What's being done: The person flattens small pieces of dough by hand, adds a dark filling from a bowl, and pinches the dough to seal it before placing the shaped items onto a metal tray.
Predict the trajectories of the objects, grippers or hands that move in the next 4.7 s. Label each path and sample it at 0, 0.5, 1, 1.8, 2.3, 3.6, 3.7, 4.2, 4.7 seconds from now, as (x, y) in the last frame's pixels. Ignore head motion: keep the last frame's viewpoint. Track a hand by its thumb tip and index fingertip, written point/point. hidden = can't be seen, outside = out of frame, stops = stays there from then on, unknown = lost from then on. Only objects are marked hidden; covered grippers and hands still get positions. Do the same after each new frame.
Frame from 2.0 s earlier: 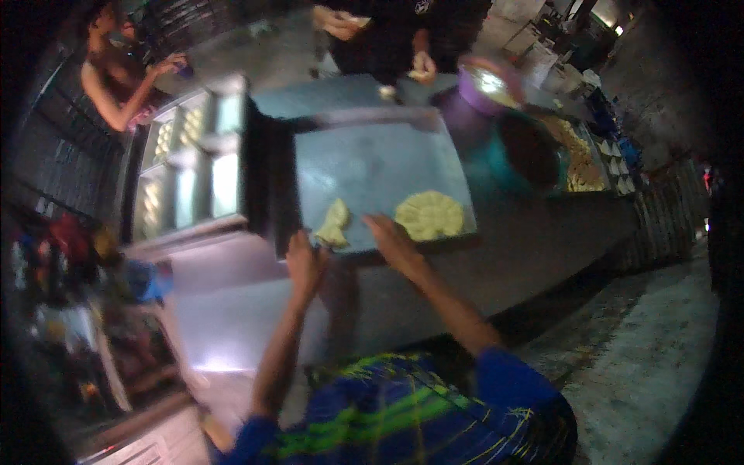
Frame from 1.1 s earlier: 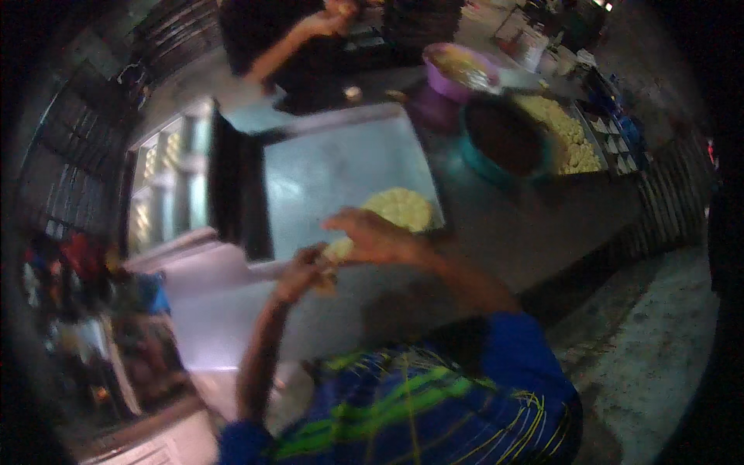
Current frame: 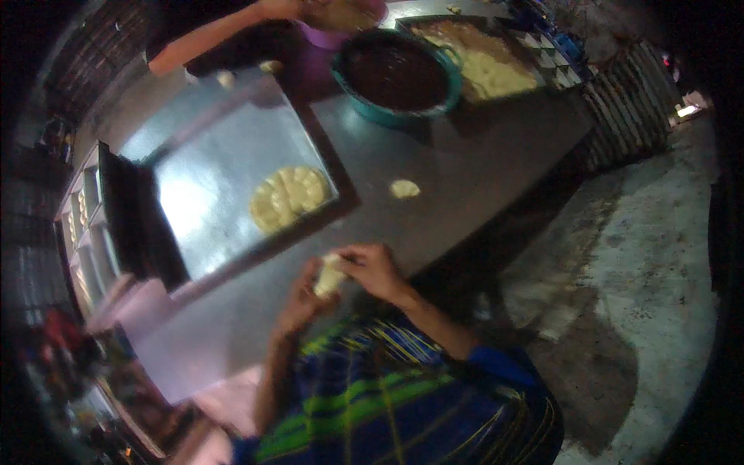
small dough piece: (328, 277) (334, 297) (321, 279) (306, 256) hidden (409, 107) (408, 107) (352, 157) (312, 230)
small dough piece: hidden hidden (344, 271) (402, 188) stops
small dough piece: hidden (490, 171) (436, 193) stops
left hand: (337, 291)/(329, 267) (333, 296)/(343, 280) (333, 285)/(326, 262) (264, 276)/(297, 252) (334, 261)/(334, 250) (266, 288)/(267, 282) (265, 285)/(268, 280) (300, 256)/(319, 248) (289, 250)/(307, 235)
right hand: (339, 265)/(335, 250) (474, 182)/(484, 170) (344, 275)/(339, 262) (313, 264)/(313, 242) (339, 259)/(326, 260) (410, 109)/(400, 110) (411, 109)/(399, 110) (361, 157)/(345, 139) (329, 226)/(320, 197)

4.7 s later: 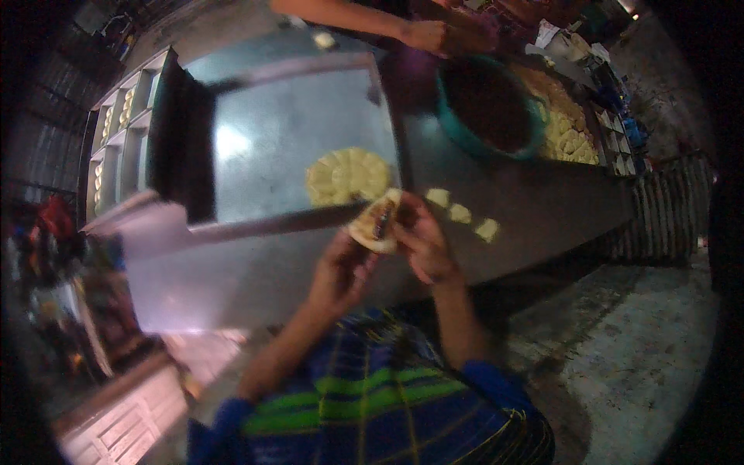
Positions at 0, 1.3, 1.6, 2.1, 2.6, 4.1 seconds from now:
small dough piece: (377, 223) (338, 241) (336, 239) (343, 255) (351, 262) (337, 262)
left hand: (349, 234)/(368, 226) (323, 241)/(331, 231) (329, 242)/(331, 226) (331, 255)/(339, 247) (345, 270)/(344, 270) (308, 269)/(305, 260)
right hand: (395, 226)/(395, 195) (339, 258)/(340, 236) (341, 252)/(346, 237) (348, 262)/(343, 241) (352, 267)/(354, 259) (443, 196)/(443, 186)

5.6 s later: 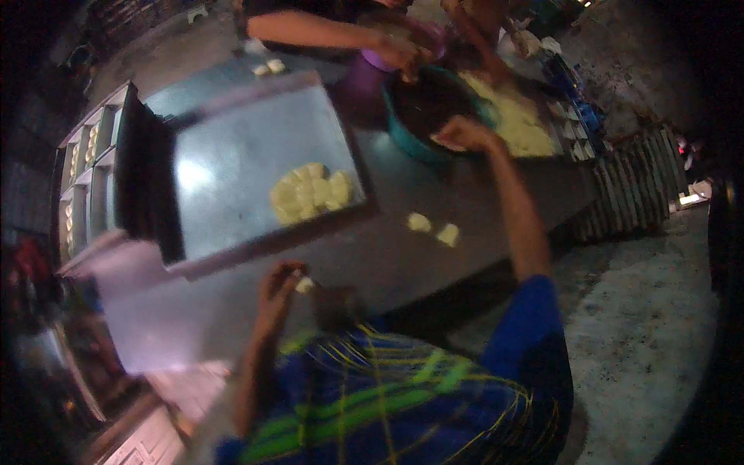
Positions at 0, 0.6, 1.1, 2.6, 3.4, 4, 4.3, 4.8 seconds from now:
small dough piece: (448, 143) (433, 151) (337, 235) (303, 266) (301, 261) (314, 282) (312, 276) (292, 283)
left hand: (299, 273)/(301, 268) (305, 271)/(310, 266) (306, 246)/(328, 241) (290, 262)/(305, 255) (293, 256)/(301, 249) (320, 291)/(318, 281) (311, 281)/(307, 266) (288, 287)/(269, 243)
right hand: (444, 142)/(435, 137) (432, 153)/(421, 139) (352, 243)/(350, 196) (313, 284)/(301, 257) (318, 286)/(303, 267) (320, 279)/(319, 268) (318, 272)/(319, 268) (309, 277)/(301, 263)

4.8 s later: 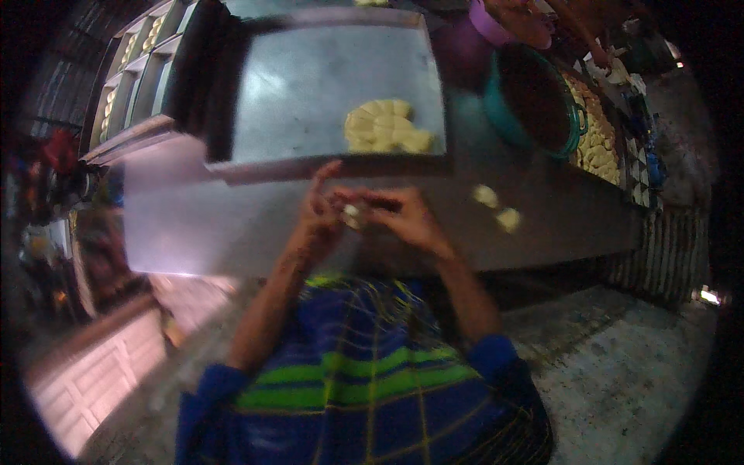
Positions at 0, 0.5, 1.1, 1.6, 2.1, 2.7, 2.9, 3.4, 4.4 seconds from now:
small dough piece: (486, 195) (486, 195) (486, 195) (480, 192) (507, 157) (537, 112) (526, 124) (524, 130) (400, 174)
left hand: (345, 217)/(336, 165) (353, 229)/(358, 198) (348, 232)/(345, 209) (345, 219)/(347, 203) (454, 235)/(458, 216) (362, 202)/(365, 201) (331, 202)/(332, 201) (348, 205)/(352, 204) (388, 189)/(378, 172)
right hand: (368, 213)/(363, 196) (366, 226)/(365, 205) (362, 232)/(351, 209) (481, 201)/(480, 188) (438, 229)/(419, 207) (533, 119)/(528, 106) (521, 124)/(515, 116) (521, 132)/(514, 115) (408, 204)/(399, 182)

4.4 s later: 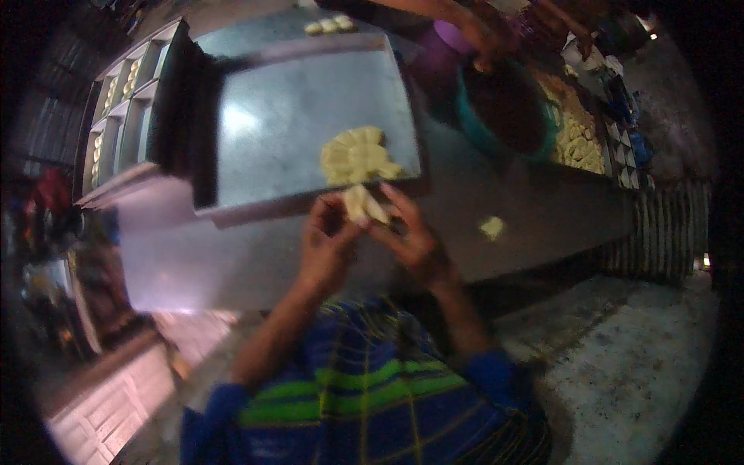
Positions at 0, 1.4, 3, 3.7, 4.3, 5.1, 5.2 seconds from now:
small dough piece: (364, 206) (345, 214) (345, 236) (357, 236) (361, 235) (368, 235) (368, 235)
small dough piece: (492, 228) (492, 228) (492, 228) (492, 228) (492, 227) (469, 213) (504, 160)
left hand: (361, 218)/(351, 201) (345, 225)/(347, 203) (339, 233)/(333, 204) (336, 245)/(337, 226) (375, 230)/(376, 223) (436, 207)/(455, 199) (419, 204)/(433, 200)
right hand: (381, 230)/(368, 211) (362, 218)/(365, 209) (364, 238)/(364, 220) (386, 243)/(380, 229) (489, 220)/(496, 218) (477, 218)/(468, 195) (504, 170)/(502, 150)

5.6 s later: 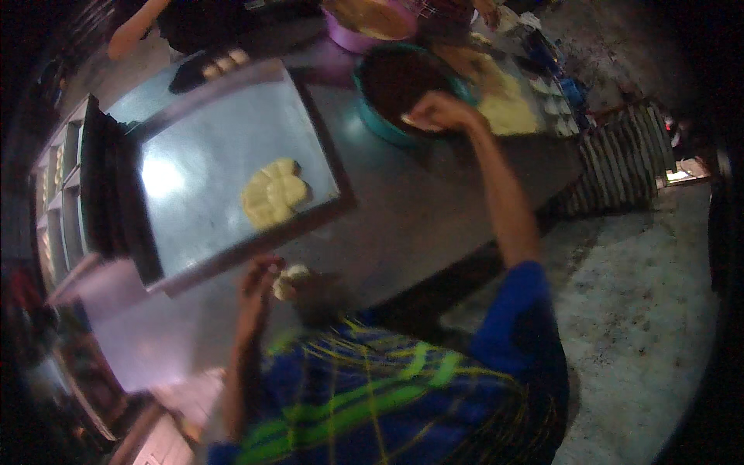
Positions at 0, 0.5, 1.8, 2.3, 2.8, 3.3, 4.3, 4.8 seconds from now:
small dough piece: (418, 122) (430, 132) (288, 277) (273, 301) (274, 284) (273, 281) (301, 289) (293, 288)
left hand: (274, 268)/(279, 263) (258, 276)/(263, 272) (294, 274)/(290, 260) (271, 264)/(287, 260) (275, 272)/(283, 259) (274, 264)/(286, 257) (299, 281)/(301, 277) (305, 290)/(292, 264)
right hand: (419, 122)/(408, 118) (429, 133)/(416, 129) (327, 276)/(310, 262) (305, 285)/(280, 269) (298, 281)/(294, 258) (300, 289)/(281, 271) (312, 273)/(313, 269) (314, 278)/(304, 263)

